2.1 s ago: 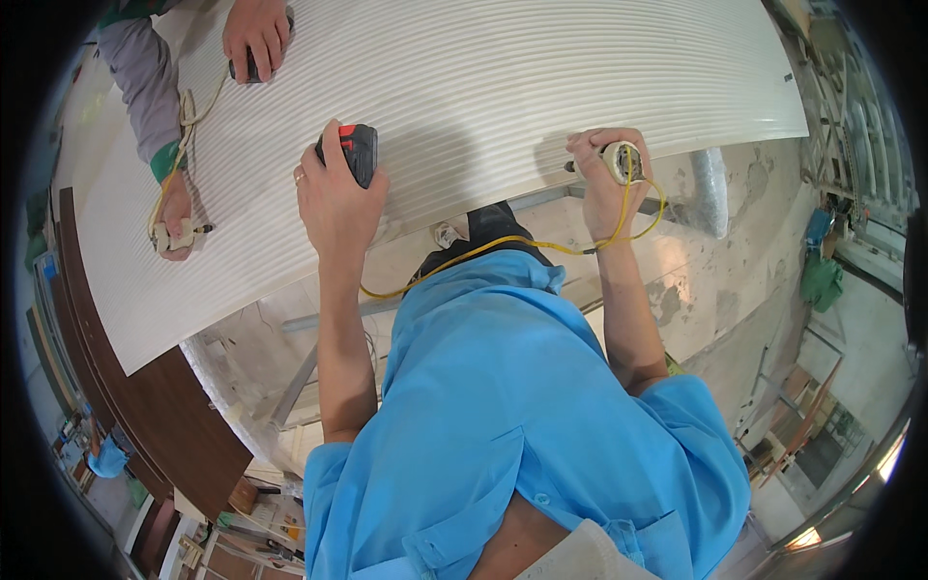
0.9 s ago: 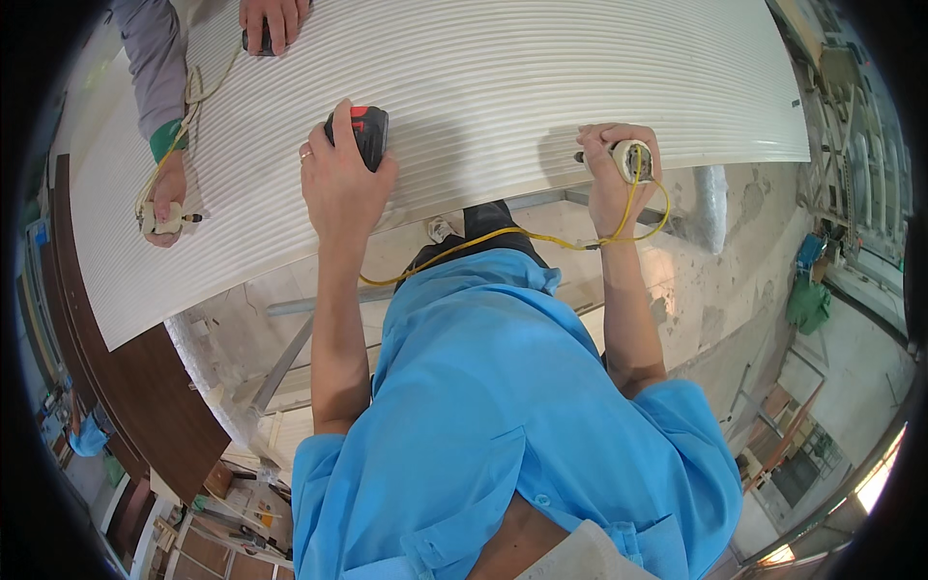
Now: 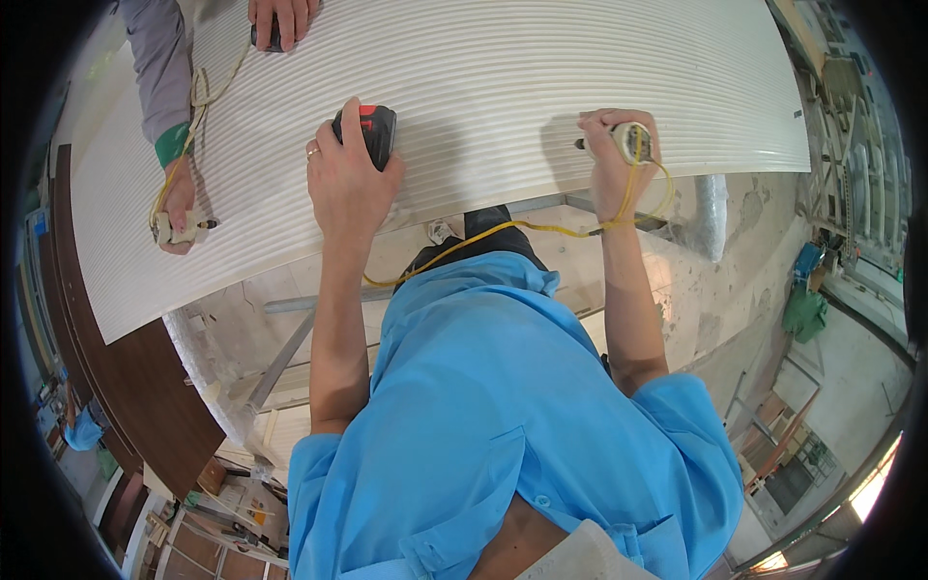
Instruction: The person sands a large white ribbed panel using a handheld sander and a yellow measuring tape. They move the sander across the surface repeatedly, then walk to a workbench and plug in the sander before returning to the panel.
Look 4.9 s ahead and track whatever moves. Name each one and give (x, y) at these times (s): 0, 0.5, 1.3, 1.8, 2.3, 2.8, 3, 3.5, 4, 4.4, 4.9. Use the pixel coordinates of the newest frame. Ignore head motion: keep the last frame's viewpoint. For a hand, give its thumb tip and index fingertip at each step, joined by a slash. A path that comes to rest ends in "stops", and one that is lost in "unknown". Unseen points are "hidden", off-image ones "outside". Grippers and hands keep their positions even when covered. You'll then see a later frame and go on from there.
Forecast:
black and red battery pack: (370, 135) (370, 134) (369, 131) (369, 131) (368, 124) (368, 113) (368, 103) (367, 80) (365, 74) (364, 70) (366, 66)
cream handheld rotary sander with yellow cord: (624, 142) (610, 133) (610, 115) (599, 107) (600, 98) (600, 88) (596, 92) (599, 86) (603, 71) (603, 67) (605, 57)
left hand: (389, 157)/(356, 99) (388, 156)/(355, 100) (388, 153)/(354, 98) (388, 153)/(354, 98) (386, 145)/(353, 89) (388, 133)/(354, 78) (387, 124)/(353, 72) (385, 100)/(352, 52) (385, 95)/(350, 47) (384, 89)/(350, 41) (386, 86)/(351, 41)
right hand: (585, 126)/(602, 122) (578, 116)/(594, 112) (576, 101)/(592, 94) (569, 93)/(582, 88) (567, 79)/(582, 76) (562, 76)/(576, 71) (563, 79)/(577, 73) (563, 71)/(578, 66) (563, 57)/(578, 52) (563, 52)/(579, 47) (563, 45)/(578, 40)

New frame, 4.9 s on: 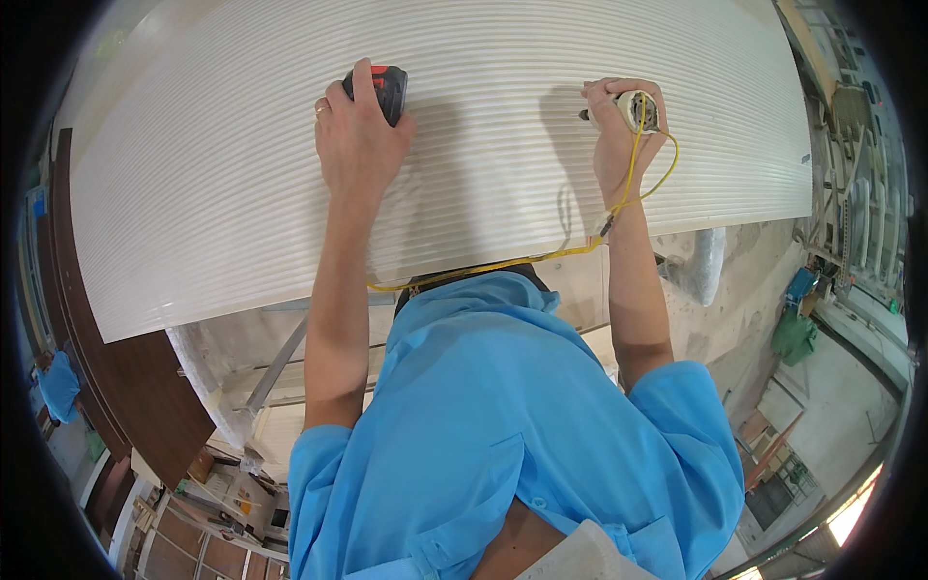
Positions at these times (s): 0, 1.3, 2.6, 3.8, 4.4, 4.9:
black and red battery pack: (380, 94) (380, 81) (382, 57) (388, 38) stops
cream handheld rotary sander with yellow cord: (629, 112) (621, 87) (603, 69) (615, 51) (600, 41) (593, 36)
left hand: (399, 117)/(366, 66) (399, 104)/(367, 55) (401, 77)/(371, 29) (406, 58)/(375, 12) unknown
right hand: (588, 94)/(604, 91) (587, 70)/(601, 67) (569, 57)/(581, 52) (576, 38)/(587, 35) (565, 27)/(579, 25) (562, 22)/(573, 19)

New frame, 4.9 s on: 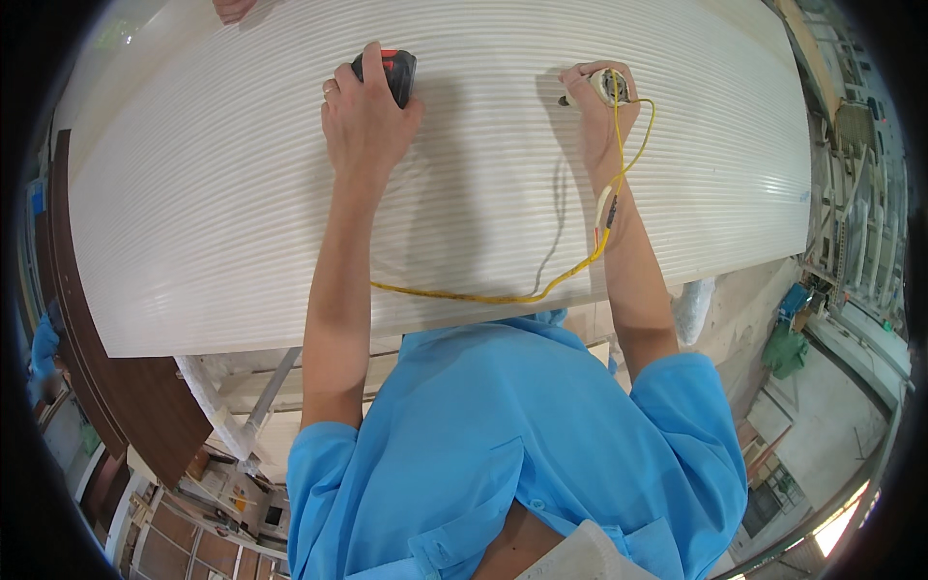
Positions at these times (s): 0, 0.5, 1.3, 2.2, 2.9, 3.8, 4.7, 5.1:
black and red battery pack: (389, 77) (388, 75) (391, 72) (398, 238) (465, 243) hidden (468, 243) (468, 244)
cream handheld rotary sander with yellow cord: (603, 88) (610, 79) (607, 68) (611, 57) (605, 52) (605, 34) (600, 22) (605, 15)
left hand: (407, 100)/(376, 49) (404, 99)/(376, 49) (409, 94)/(379, 43) (422, 261)/(385, 191) (473, 270)/(462, 205) unknown
right hand: (572, 71)/(584, 68) (574, 61)/(586, 59) (571, 55)/(582, 50) (575, 43)/(587, 38) (571, 39)/(583, 34) (568, 22)/(583, 19) (567, 11)/(576, 7) (569, 6)/(578, 3)

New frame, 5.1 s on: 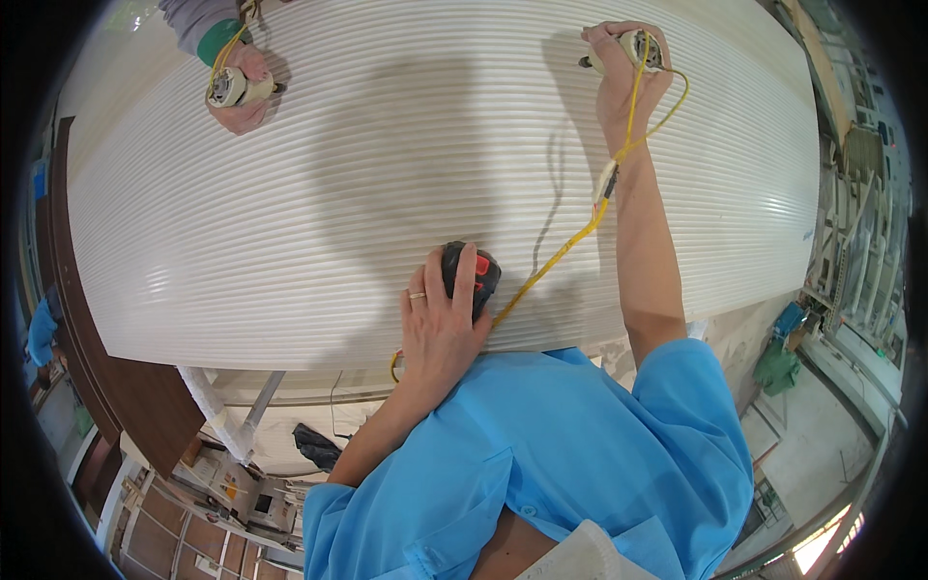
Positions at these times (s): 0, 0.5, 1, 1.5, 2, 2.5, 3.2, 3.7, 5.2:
black and red battery pack: (470, 278) (473, 274) (474, 273) (474, 273) (481, 272) (481, 269) (483, 259) (481, 251) (486, 246)
cream handheld rotary sander with yellow cord: (631, 51) (630, 43) (620, 33) (616, 33) (634, 22) (633, 11) (624, 11) outside outside
left hand: (478, 307)/(471, 248) (479, 306)/(473, 244) (481, 306)/(475, 242) (481, 306)/(475, 240) (486, 303)/(479, 240) (488, 300)/(479, 233) (490, 290)/(481, 227) (489, 283)/(480, 217) (495, 279)/(485, 211)
right hand: (593, 37)/(603, 34) (592, 26)/(600, 24) (588, 18)/(594, 17) (585, 18)/(590, 16) (591, 7)/(600, 8) outside outside/(593, 2) outside outside

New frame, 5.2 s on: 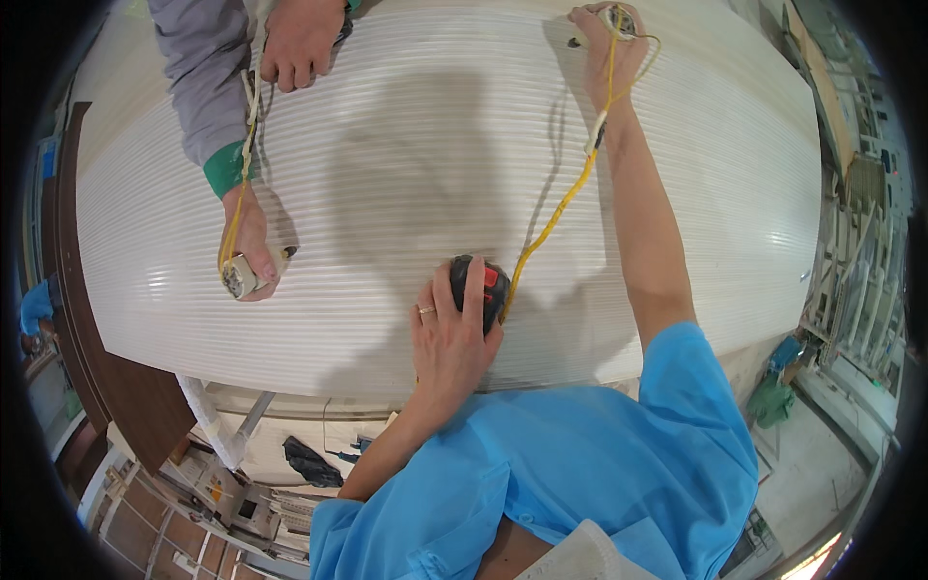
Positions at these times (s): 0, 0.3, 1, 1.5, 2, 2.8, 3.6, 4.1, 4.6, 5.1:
black and red battery pack: (478, 291) (479, 292) (478, 291) (478, 292) (477, 290) (386, 404) (344, 410) (348, 409) stops
cream handheld rotary sander with yellow cord: (613, 25) (616, 14) (609, 8) (605, 6) (629, 0) (623, 391) (551, 391) (541, 378) (542, 368) (547, 364)
left hand: (486, 322)/(479, 260) (487, 322)/(479, 259) (486, 318)/(477, 259) (487, 319)/(477, 259) (490, 319)/(479, 260) (400, 420)/(382, 381) (355, 425)/(339, 388) (359, 424)/(343, 387) stops
right hand: (576, 11)/(585, 12) (579, 2)/(587, 1) (568, 1)/outside outside outside (621, 373)/(635, 370) (525, 371)/(544, 370) (510, 359)/(527, 358) (517, 347)/(531, 349) (522, 342)/(536, 343)

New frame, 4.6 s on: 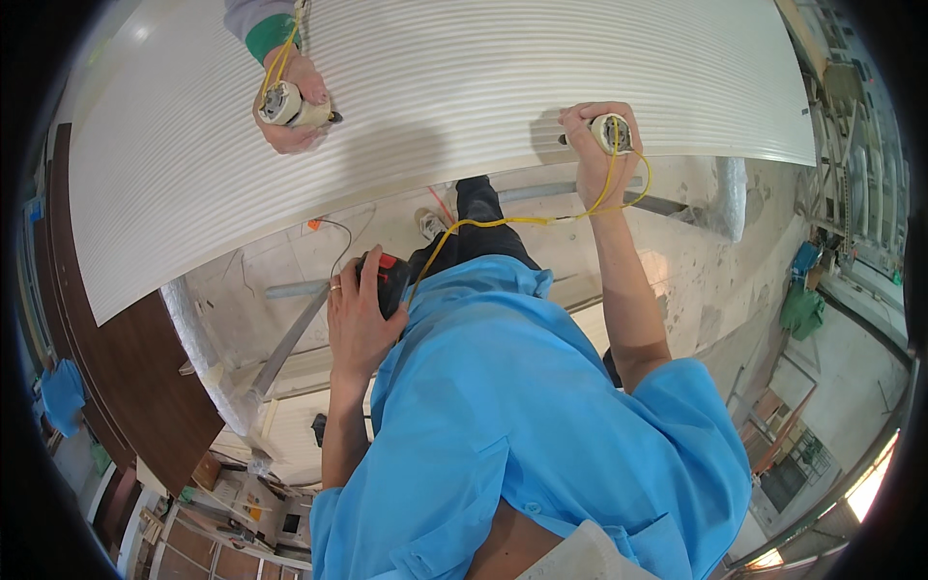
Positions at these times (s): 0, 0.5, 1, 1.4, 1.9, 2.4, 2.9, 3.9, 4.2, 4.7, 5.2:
cream handheld rotary sander with yellow cord: (603, 135) (608, 128) (620, 117) (617, 109) (618, 96) (601, 88) (591, 79) (591, 60) (586, 60) (593, 49) (596, 45)
right hand: (571, 119)/(586, 113) (575, 110)/(589, 104) (579, 99)/(596, 94) (575, 90)/(592, 85) (577, 77)/(594, 75) (565, 72)/(580, 67) (556, 65)/(571, 60) (557, 51)/(569, 45) (552, 47)/(567, 43) (558, 36)/(569, 33) (557, 31)/(570, 27)

